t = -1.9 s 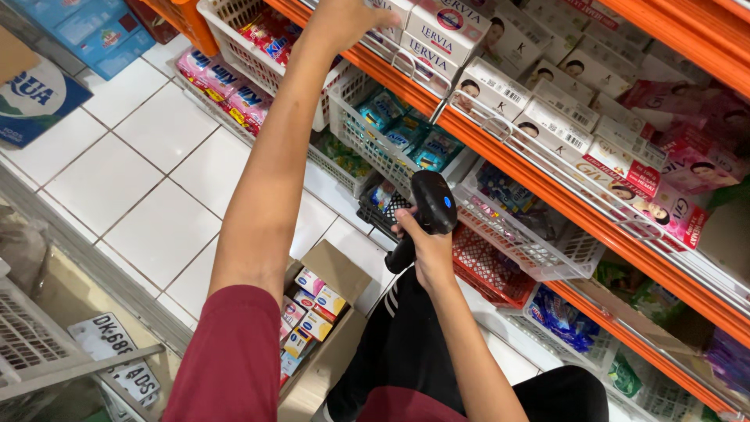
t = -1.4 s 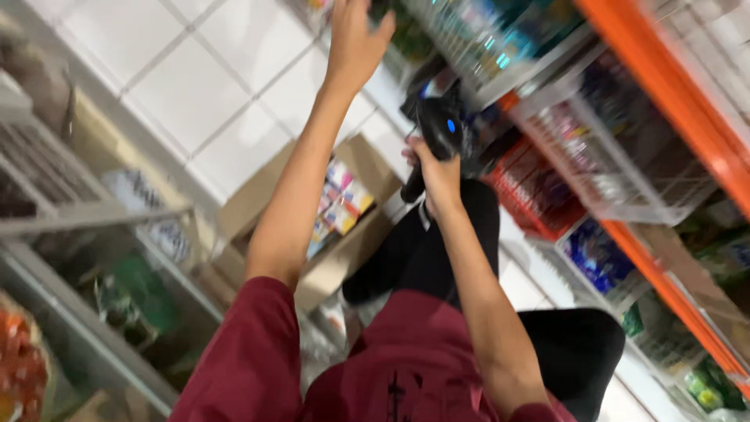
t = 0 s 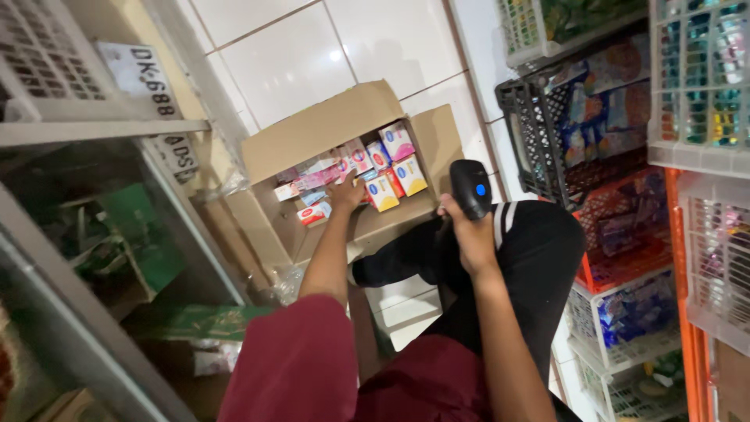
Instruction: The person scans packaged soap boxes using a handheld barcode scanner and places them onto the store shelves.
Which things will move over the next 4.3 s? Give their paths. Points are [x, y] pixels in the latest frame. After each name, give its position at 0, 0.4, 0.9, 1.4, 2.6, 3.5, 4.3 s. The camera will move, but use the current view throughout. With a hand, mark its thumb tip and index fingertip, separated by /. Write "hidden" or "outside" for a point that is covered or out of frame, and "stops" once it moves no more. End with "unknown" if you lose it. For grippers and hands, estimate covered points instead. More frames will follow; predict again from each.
black handheld barcode scanner: [470, 191] [461, 190] [489, 197] outside outside outside outside
white Lervia soap box: [355, 157] [346, 163] [438, 183] [634, 334] outside hidden hidden
left hand: [364, 178]/[354, 169] [360, 179]/[354, 168] [405, 201]/[408, 186] [574, 337]/[572, 322] outside unknown
right hand: [443, 200]/[445, 197] [435, 200]/[440, 193] [464, 202]/[461, 196] outside outside outside [713, 280]/[739, 255]

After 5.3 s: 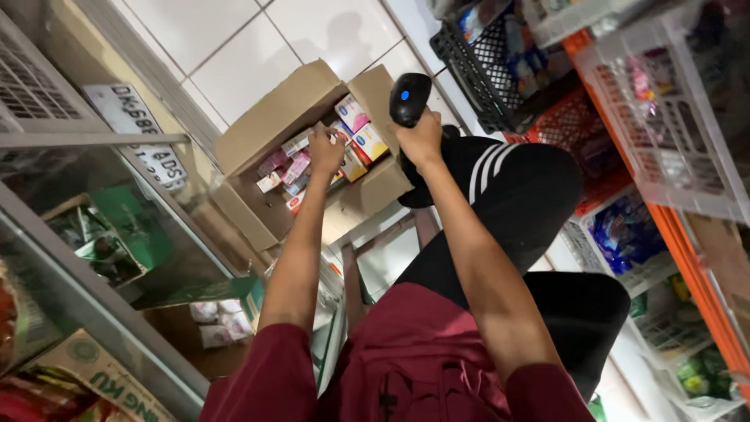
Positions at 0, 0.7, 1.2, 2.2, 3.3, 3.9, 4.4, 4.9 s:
black handheld barcode scanner: [409, 101] [380, 124] [379, 127] [370, 151] [642, 151] [669, 76] [633, 61] [543, 39]
white Lervia soap box: hidden [317, 131] [327, 138] [321, 146] [586, 144] hidden outside hidden
left hand: [342, 138]/[333, 131] [353, 152]/[338, 141] [348, 144]/[337, 138] [309, 158]/[315, 134] [552, 191]/[599, 93] unknown
right hand: [390, 125]/[406, 112] [372, 144]/[382, 130] [370, 148]/[384, 131] [369, 171]/[374, 157] [582, 153]/[612, 111] [596, 78]/[626, 65] [564, 68]/[585, 64] [507, 57]/[509, 51]

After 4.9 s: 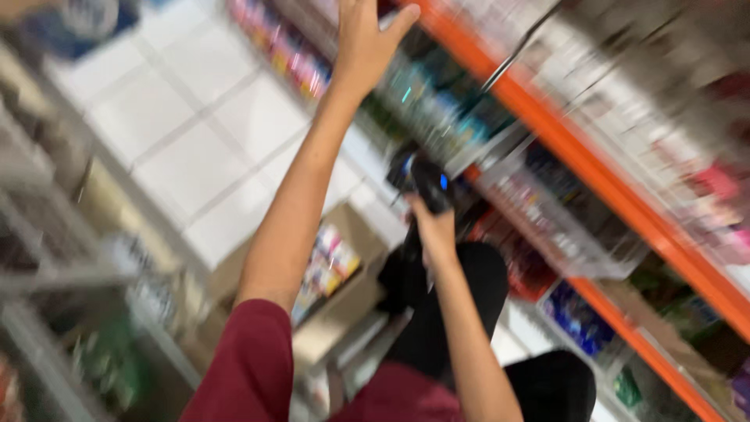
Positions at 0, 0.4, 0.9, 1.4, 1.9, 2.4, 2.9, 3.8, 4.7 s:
black handheld barcode scanner: [429, 185] [360, 238] [365, 258] [361, 253] [363, 256] [416, 225] [585, 279] [650, 372] [672, 357]
white Giv soap box: [286, 270] [286, 270] [286, 270] [309, 278] [297, 309] [387, 243] [567, 312] [586, 323] [623, 317]
left hand: [415, 17]/outside [324, 292]/[319, 287] [326, 297]/[316, 290] [316, 302]/[314, 297] [312, 331]/[310, 326] [388, 281]/[388, 256] [544, 332]/[537, 261] [559, 297]/[558, 272] [608, 325]/[596, 255]
right hand: [409, 199]/[411, 194] [355, 257]/[359, 255] [361, 273]/[370, 268] [356, 268]/[364, 262] [358, 273]/[366, 266] [398, 233]/[399, 226] [554, 297]/[547, 263] [607, 379]/[631, 346] [624, 356]/[653, 328]

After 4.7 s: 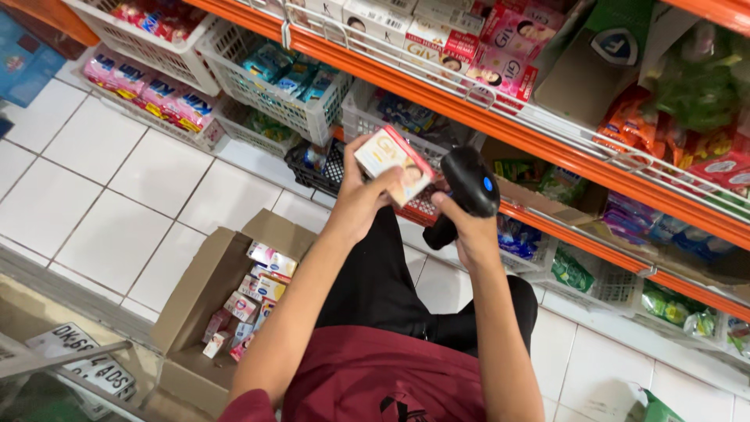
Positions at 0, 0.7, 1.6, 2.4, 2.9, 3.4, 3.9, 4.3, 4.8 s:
black handheld barcode scanner: [468, 184] [491, 168] [512, 181] [477, 175] [468, 180] [330, 200] [268, 272] [284, 263] [266, 266]
white Giv soap box: [394, 164] [436, 125] [454, 23] [481, 114] stops
left hand: [402, 180]/[380, 134] [455, 160]/[403, 102] [474, 53]/[414, 5] [475, 69]/[428, 19] [471, 74]/[423, 21] [296, 234]/[294, 238] [284, 335]/[282, 332] [296, 331]/[288, 333] [299, 332]/[288, 325]
right hand: [432, 200]/[449, 170] [449, 175]/[475, 149] [475, 181]/[498, 157] [446, 185]/[461, 163] [438, 189]/[454, 170] [312, 219]/[315, 214] [266, 291]/[275, 280] [281, 279]/[289, 271] [263, 277]/[268, 266]

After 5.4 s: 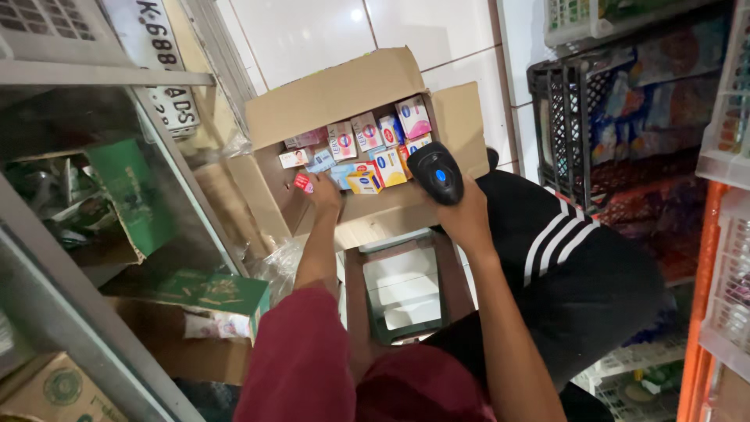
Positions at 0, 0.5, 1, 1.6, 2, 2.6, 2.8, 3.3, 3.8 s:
black handheld barcode scanner: [436, 173] [442, 186] [707, 402] outside outside outside outside outside outside
pink Giv soap box: [306, 183] [392, 209] outside outside outside outside outside outside outside
left hand: [335, 182]/[326, 172] [371, 205]/[351, 161] [587, 374]/[600, 300] outside outside outside outside outside outside
right hand: [422, 192]/[437, 177] [426, 211]/[437, 190] [649, 399]/[660, 383] outside outside outside outside outside outside

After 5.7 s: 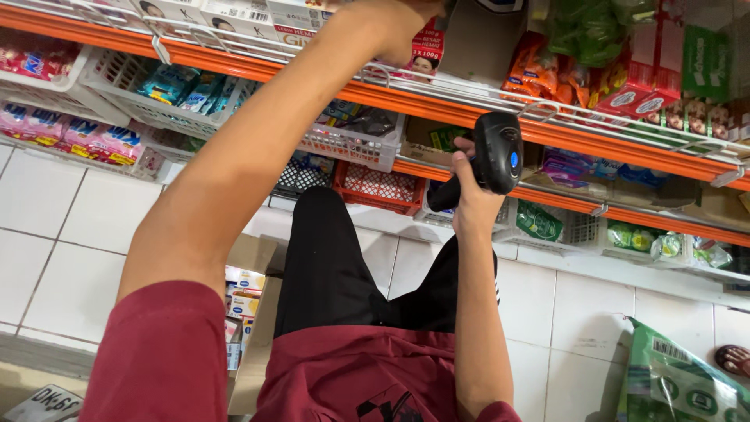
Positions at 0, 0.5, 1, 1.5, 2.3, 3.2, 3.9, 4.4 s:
black handheld barcode scanner: [496, 154] [479, 156] [463, 157] [340, 157] [205, 243] [186, 249] [255, 155] [354, 190]
white Giv soap box: [196, 351] [196, 351] [196, 351] [196, 351] [196, 351] [197, 315] [179, 193] [275, 206]
left hand: [404, 52]/[444, 4] [419, 68]/[451, 42] [410, 59]/[412, 35] [283, 161]/[278, 138] [236, 321]/[235, 325] [239, 311]/[229, 316] [233, 240]/[225, 224] [269, 214]/[293, 182]
right hand: [456, 157]/[468, 151] [442, 162]/[455, 159] [430, 166]/[444, 159] [320, 176]/[323, 159] [209, 262]/[212, 249] [188, 267]/[192, 259] [233, 180]/[242, 164] [342, 219]/[351, 203]

